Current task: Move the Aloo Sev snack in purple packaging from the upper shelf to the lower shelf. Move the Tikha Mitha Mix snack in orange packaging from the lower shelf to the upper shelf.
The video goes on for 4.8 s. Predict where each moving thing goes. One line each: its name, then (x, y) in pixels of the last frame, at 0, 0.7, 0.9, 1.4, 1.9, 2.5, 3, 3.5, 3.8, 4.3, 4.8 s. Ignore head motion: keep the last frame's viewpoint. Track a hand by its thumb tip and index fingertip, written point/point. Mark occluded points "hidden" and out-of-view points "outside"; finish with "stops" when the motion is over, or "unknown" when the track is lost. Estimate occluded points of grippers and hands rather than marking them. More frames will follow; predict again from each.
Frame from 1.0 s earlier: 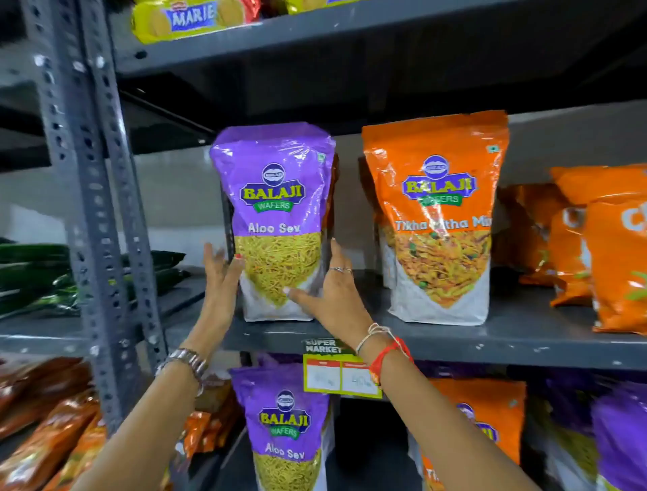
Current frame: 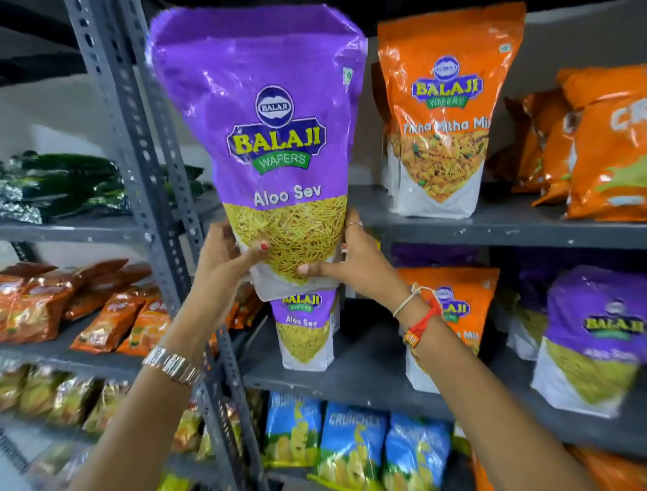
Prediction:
purple Balaji Aloo Sev bag: (271, 157) (327, 355) (338, 335) (350, 318) (350, 326) stops
orange Balaji Tikha Mitha Mix bag: (451, 322) (451, 322) (451, 322) (451, 322) (451, 322) (453, 334) (447, 283) (374, 114) (315, 98) (289, 127) (297, 197)
left hand: (276, 243)/(254, 224) (330, 429)/(308, 389) (341, 403)/(321, 369) (354, 371)/(332, 346) (421, 374)/(405, 347) (436, 367)/(428, 347) (423, 337)/(415, 307) (344, 145)/(340, 136) (294, 114)/(291, 123) (271, 141)/(266, 149) (258, 150)/(245, 148)
right hand: (298, 269)/(323, 216) (346, 432)/(357, 368) (356, 405)/(367, 356) (358, 372)/(376, 340) (439, 351)/(477, 347) (448, 379)/(474, 363) (448, 359)/(484, 335) (373, 167)/(407, 162) (311, 140)/(346, 138) (295, 166)/(314, 156) (320, 168)/(348, 148)

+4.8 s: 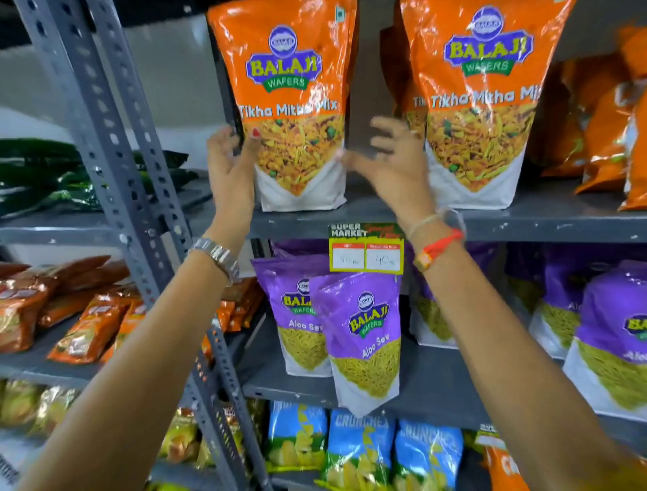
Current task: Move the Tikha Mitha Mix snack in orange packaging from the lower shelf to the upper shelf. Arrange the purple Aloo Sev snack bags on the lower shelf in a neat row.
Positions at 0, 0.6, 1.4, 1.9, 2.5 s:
purple Balaji Aloo Sev bag: (363, 339) (364, 334) (422, 312) (452, 316) (465, 315)
left hand: (254, 130)/(238, 128) (335, 344)/(332, 343) (399, 327)/(391, 331) (425, 331)/(426, 337) (438, 332)/(436, 336)
right hand: (333, 152)/(365, 126) (390, 321)/(395, 325) (442, 323)/(440, 330) (470, 338)/(471, 343) (482, 335)/(484, 341)

